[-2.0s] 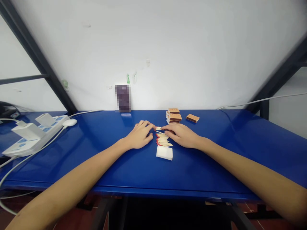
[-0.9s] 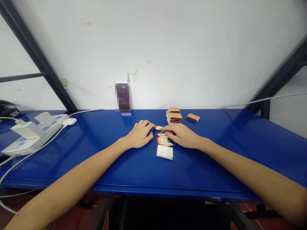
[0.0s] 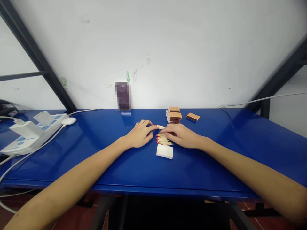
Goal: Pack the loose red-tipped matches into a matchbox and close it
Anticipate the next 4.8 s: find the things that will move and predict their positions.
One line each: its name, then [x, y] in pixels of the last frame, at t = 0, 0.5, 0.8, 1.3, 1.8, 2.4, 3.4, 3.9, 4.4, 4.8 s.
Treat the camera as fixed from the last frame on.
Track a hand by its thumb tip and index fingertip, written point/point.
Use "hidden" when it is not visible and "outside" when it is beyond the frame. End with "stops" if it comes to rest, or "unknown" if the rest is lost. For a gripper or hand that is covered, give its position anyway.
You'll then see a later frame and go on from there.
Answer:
right hand: [165, 133]/[159, 135] [166, 131]/[159, 129] [166, 131]/[159, 129] [166, 131]/[159, 128] [165, 132]/[160, 128] [165, 131]/[160, 128] [166, 130]/[161, 131] [165, 130]/[160, 128] stops

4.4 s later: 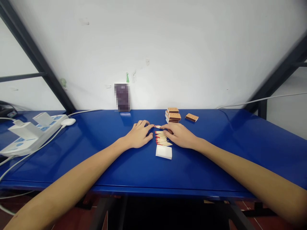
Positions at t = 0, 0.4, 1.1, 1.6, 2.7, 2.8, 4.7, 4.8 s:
right hand: [164, 131]/[159, 129] [164, 131]/[158, 128] [164, 130]/[159, 128] [164, 131]/[159, 129] [163, 130]/[159, 129] [163, 130]/[159, 130] [162, 143]/[156, 130] [162, 143]/[156, 130]

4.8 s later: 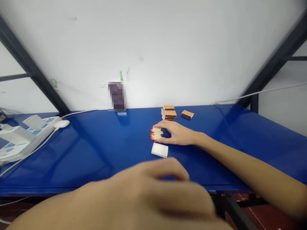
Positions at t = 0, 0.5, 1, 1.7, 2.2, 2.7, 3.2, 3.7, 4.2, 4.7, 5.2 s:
white matchbox tray: [160, 150] [160, 150] [160, 150] [160, 150] [160, 150] [160, 150] [160, 150] [160, 144] stops
left hand: [181, 211]/[181, 204] [149, 131]/[151, 128] [153, 139]/[154, 125] [153, 138]/[156, 129] [151, 136]/[156, 132] [150, 136]/[153, 134] [153, 146]/[162, 136] [155, 150]/[161, 139] [149, 143]/[152, 136] [155, 148]/[160, 132] [149, 136]/[151, 133]
right hand: [158, 141]/[153, 128] [157, 140]/[153, 129] [157, 138]/[153, 129] [156, 137]/[152, 132] [156, 136]/[153, 134] [156, 136]/[153, 134] [156, 135]/[155, 134] [157, 135]/[155, 134] [156, 134]/[153, 134] [156, 133]/[153, 134] [158, 130]/[155, 131]

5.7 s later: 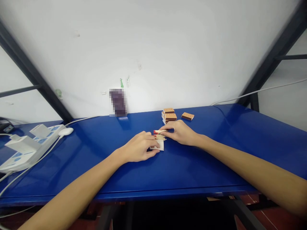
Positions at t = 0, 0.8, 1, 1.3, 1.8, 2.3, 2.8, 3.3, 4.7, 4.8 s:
bunch of red-tipped matches: [160, 132] [157, 142] [157, 142] [159, 142] [160, 143] [160, 143] [162, 143] [161, 143] [160, 148] [160, 148]
left hand: [159, 151]/[158, 151] [148, 137]/[158, 135] [150, 140]/[157, 138] [151, 145]/[158, 141] [152, 145]/[158, 141] [152, 145]/[154, 142] [154, 143]/[157, 144] [151, 142]/[149, 143] [150, 138]/[157, 138] [150, 138]/[156, 138]
right hand: [159, 133]/[157, 134] [156, 144]/[154, 144] [156, 144]/[155, 144] [158, 145]/[157, 146] [161, 145]/[160, 146] [162, 144]/[159, 140] [163, 148]/[158, 143] [161, 150]/[155, 141] [161, 140]/[157, 137] [161, 139]/[158, 137]

